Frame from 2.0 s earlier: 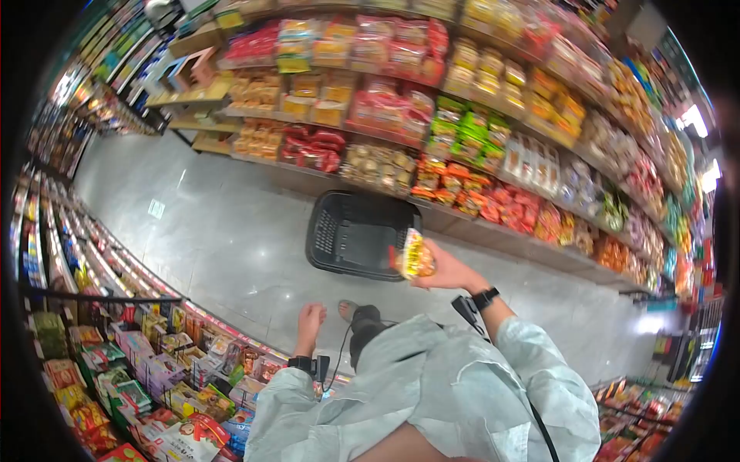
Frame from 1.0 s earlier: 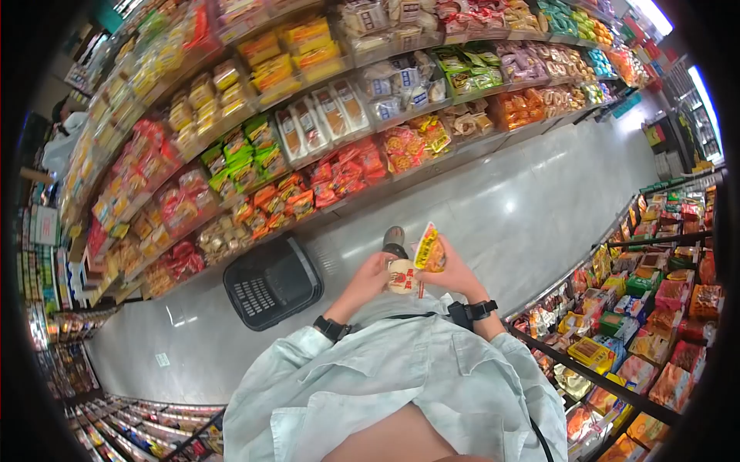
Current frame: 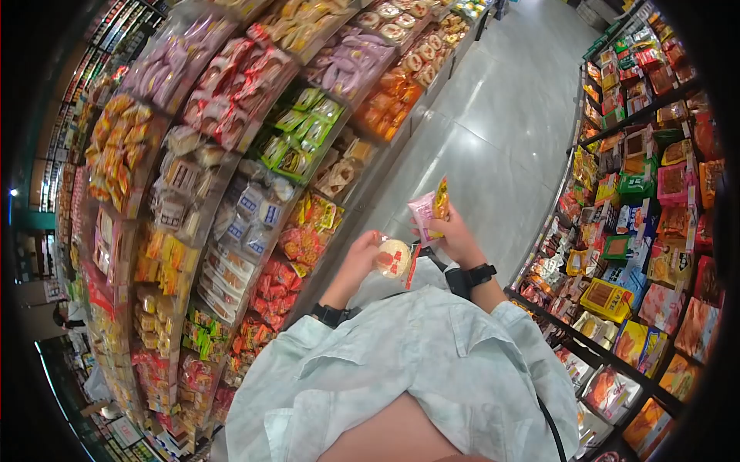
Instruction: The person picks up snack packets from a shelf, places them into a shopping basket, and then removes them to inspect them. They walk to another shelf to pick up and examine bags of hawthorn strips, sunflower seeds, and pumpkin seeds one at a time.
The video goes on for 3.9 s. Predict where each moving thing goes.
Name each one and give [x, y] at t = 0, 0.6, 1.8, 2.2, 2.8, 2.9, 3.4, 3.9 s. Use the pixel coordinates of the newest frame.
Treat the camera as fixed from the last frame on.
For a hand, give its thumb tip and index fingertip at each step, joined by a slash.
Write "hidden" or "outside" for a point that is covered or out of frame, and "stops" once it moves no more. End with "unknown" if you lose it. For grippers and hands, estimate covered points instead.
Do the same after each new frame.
yellow snack packet: [441, 202] [505, 172] [464, 49] [458, 49] [431, 42] [427, 43] [435, 38] [470, 14]
round white cake in clear and red wrapper: [395, 259] [458, 192] [437, 94] [353, 87] [346, 100] [348, 102] [359, 78] [439, 32]
lilac snack packet: [423, 216] [486, 181] [422, 74] [335, 71] [349, 82] [349, 82] hidden hidden
left hand: [382, 253]/[387, 242] [459, 168]/[464, 169] [418, 79]/[420, 83] [335, 78]/[340, 83] [327, 86]/[327, 99] [329, 89]/[330, 101] [340, 70]/[342, 75] [422, 22]/[419, 25]
right hand: [429, 223]/[425, 200] [493, 179]/[489, 168] [468, 61]/[460, 56] [462, 60]/[457, 55] [429, 53]/[429, 49] [427, 54]/[426, 50] [435, 49]/[433, 45] [467, 20]/[455, 18]

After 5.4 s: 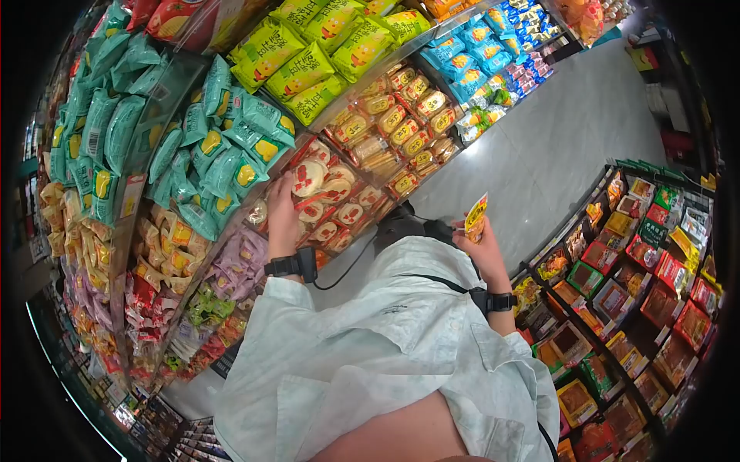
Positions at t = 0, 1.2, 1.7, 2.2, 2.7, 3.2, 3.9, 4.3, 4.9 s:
yellow snack packet: [476, 218] [555, 158] [550, 148] [550, 151] [602, 172] [628, 150] [628, 146] [618, 230] [583, 309]
left hand: [287, 173]/[295, 170] [299, 160]/[280, 163] [295, 159]/[286, 163] [479, 148]/[467, 138] [607, 166]/[601, 165] [633, 153]/[628, 146] [632, 154]/[624, 145] [624, 233]/[614, 230] [586, 317]/[576, 318]
right hand: [456, 238]/[466, 218] [541, 173]/[542, 158] [537, 164]/[540, 152] [560, 159]/[549, 157] [603, 186]/[598, 179] [628, 163]/[626, 161] [632, 148]/[633, 146] [621, 222]/[619, 220] [583, 304]/[583, 300]

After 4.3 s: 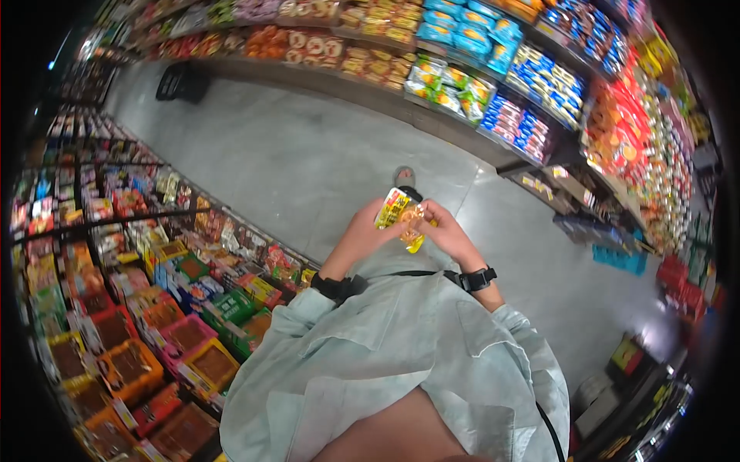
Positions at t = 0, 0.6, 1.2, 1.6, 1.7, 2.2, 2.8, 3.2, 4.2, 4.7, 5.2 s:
yellow snack packet: [402, 217] [292, 241] [210, 228] [178, 197] [174, 187] [168, 140] [156, 93] [196, 54] hidden hidden hidden
left hand: [404, 225]/[399, 210] [283, 246]/[280, 239] [211, 238]/[215, 232] [180, 204]/[184, 203] [176, 195]/[181, 194] [169, 148]/[178, 144] [145, 124]/[153, 122] [162, 148]/[165, 149] [158, 133]/[161, 134] [165, 153]/[168, 153] [153, 149]/[155, 149]
right hand: [416, 221]/[417, 219] [299, 240]/[303, 237] [208, 230]/[214, 227] [176, 196]/[181, 195] [171, 184]/[176, 185] [158, 137]/[164, 143] [152, 93]/[158, 95] [192, 59]/[197, 59] [212, 53]/[211, 54] [201, 61]/[202, 62] [172, 79]/[172, 80]

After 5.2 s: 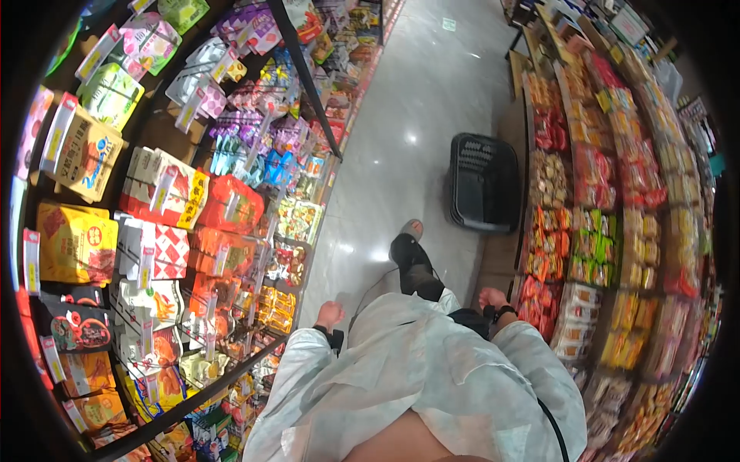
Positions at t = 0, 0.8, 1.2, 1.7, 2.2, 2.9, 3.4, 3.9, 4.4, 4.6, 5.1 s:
white and red bag of hawthorn strips: hidden [297, 14] [297, 14] [297, 14] [302, 14] [339, 12] outside outside outside outside outside
left hand: [339, 304]/[340, 306] [347, 175]/[347, 180] [342, 164]/[345, 167] [321, 36]/[318, 35] [306, 17]/[292, 26] [354, 9]/[349, 16] outside/[380, 0] outside/[374, 15] outside outside [417, 8]/[406, 14]
right hand: [483, 288]/[482, 291] [433, 123]/[432, 126] [437, 87]/[437, 90] [353, 29]/[351, 30] [313, 2]/[308, 7] outside/[331, 4] outside outside outside outside outside/[393, 0]

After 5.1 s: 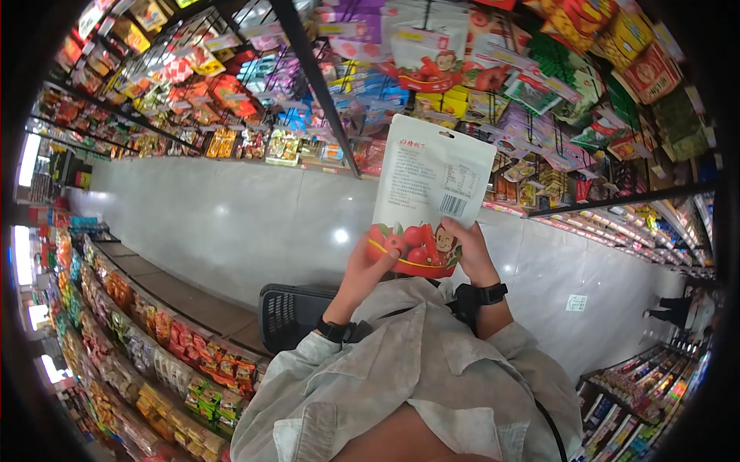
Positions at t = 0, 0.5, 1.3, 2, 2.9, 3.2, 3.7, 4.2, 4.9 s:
white and red bag of hawthorn strips: [429, 198] [408, 182] [458, 121] [422, 125] [421, 85] [417, 83] [423, 64] [415, 66] [415, 66]
left hand: [394, 252]/[389, 232] [379, 240]/[377, 220] [447, 165]/[444, 159] [389, 142]/[406, 147] [376, 96]/[390, 106] [375, 98]/[390, 105] [388, 75]/[399, 83] [377, 102]/[371, 101] [493, 104]/[490, 95]
right hand: [446, 221]/[441, 209] [426, 206]/[424, 191] [502, 129]/[475, 124] [449, 110]/[442, 105] [441, 78]/[439, 77] [437, 74]/[433, 72] [457, 69]/[460, 64] [478, 107]/[478, 104] [548, 111]/[551, 112]

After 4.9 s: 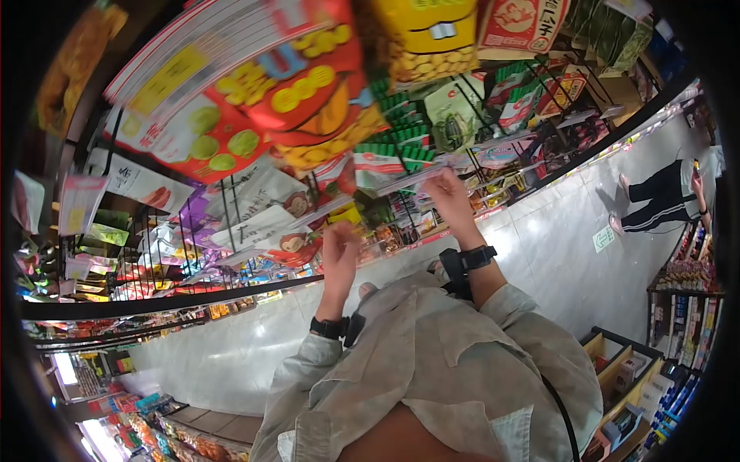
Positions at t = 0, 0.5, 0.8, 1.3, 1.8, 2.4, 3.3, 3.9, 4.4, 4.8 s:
green striped bag of seeds: [393, 165] [399, 173] [392, 197] [392, 306] [443, 368] [562, 397] [586, 359] [599, 295] [598, 319] [584, 351]
left hand: [353, 237]/[345, 227] [382, 215]/[373, 200] [393, 264]/[388, 248] [390, 322]/[385, 301] [432, 372]/[436, 351] [540, 408]/[547, 392] [570, 372]/[574, 357] [581, 314]/[580, 297] [591, 339]/[584, 324] [582, 367]/[575, 356]
right hand: [422, 183]/[427, 177] [413, 204]/[415, 189] [421, 206]/[423, 209] [429, 307]/[427, 307] [457, 379]/[457, 365] [558, 410]/[563, 397] [585, 369]/[582, 362] [605, 302]/[595, 300] [607, 312]/[599, 315] [593, 340]/[585, 341]

